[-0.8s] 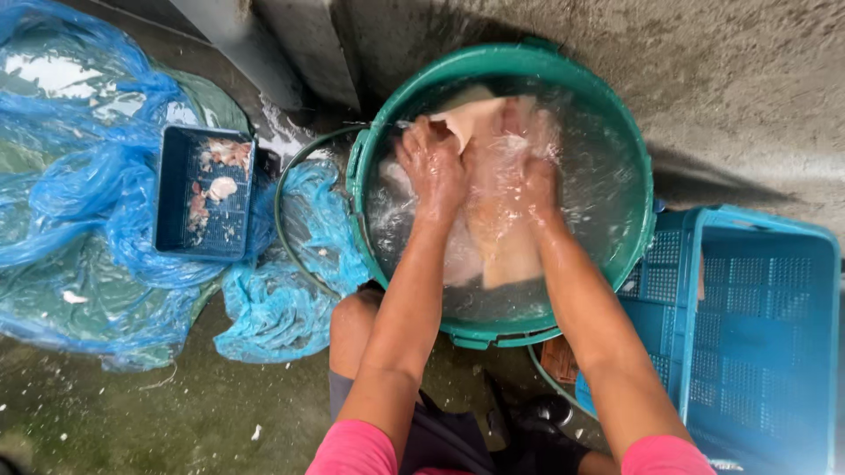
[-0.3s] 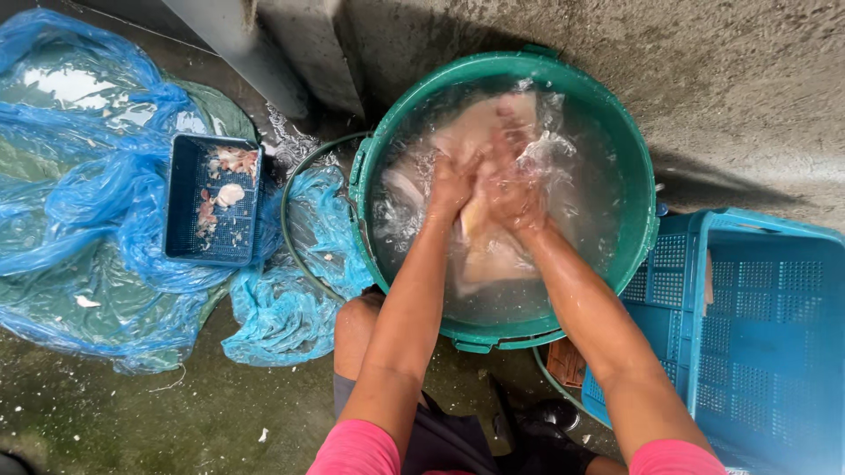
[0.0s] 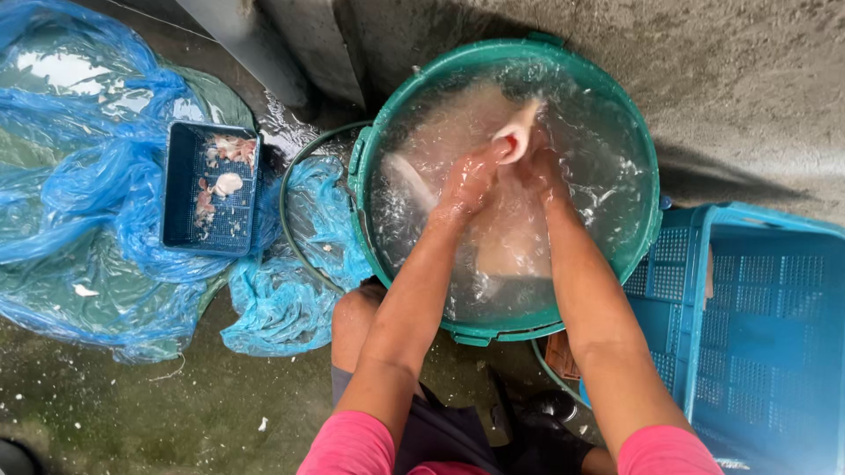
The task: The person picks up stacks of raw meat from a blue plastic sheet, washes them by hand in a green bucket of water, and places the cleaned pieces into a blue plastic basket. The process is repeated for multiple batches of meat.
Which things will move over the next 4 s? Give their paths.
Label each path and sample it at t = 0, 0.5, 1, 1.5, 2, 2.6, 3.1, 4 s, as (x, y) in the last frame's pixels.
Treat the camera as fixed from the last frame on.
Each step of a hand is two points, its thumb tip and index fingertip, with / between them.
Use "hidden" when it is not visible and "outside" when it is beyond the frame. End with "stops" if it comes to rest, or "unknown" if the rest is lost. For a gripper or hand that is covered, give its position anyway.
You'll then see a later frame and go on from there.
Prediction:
folded slab of pale pork skin: (512, 191) (507, 213) (538, 181) (639, 141) (771, 189) outside (810, 369) (766, 340)
left hand: (495, 165)/(499, 149) (500, 173)/(492, 133) (519, 166)/(491, 109) (558, 192)/(557, 168) (597, 218)/(592, 195) (773, 327)/(771, 307) (746, 336)/(752, 322) (758, 359)/(786, 320)
right hand: (494, 151)/(500, 131) (500, 148)/(503, 125) (558, 149)/(591, 140) (691, 131)/(757, 126) outside outside outside (810, 342)/(840, 341)

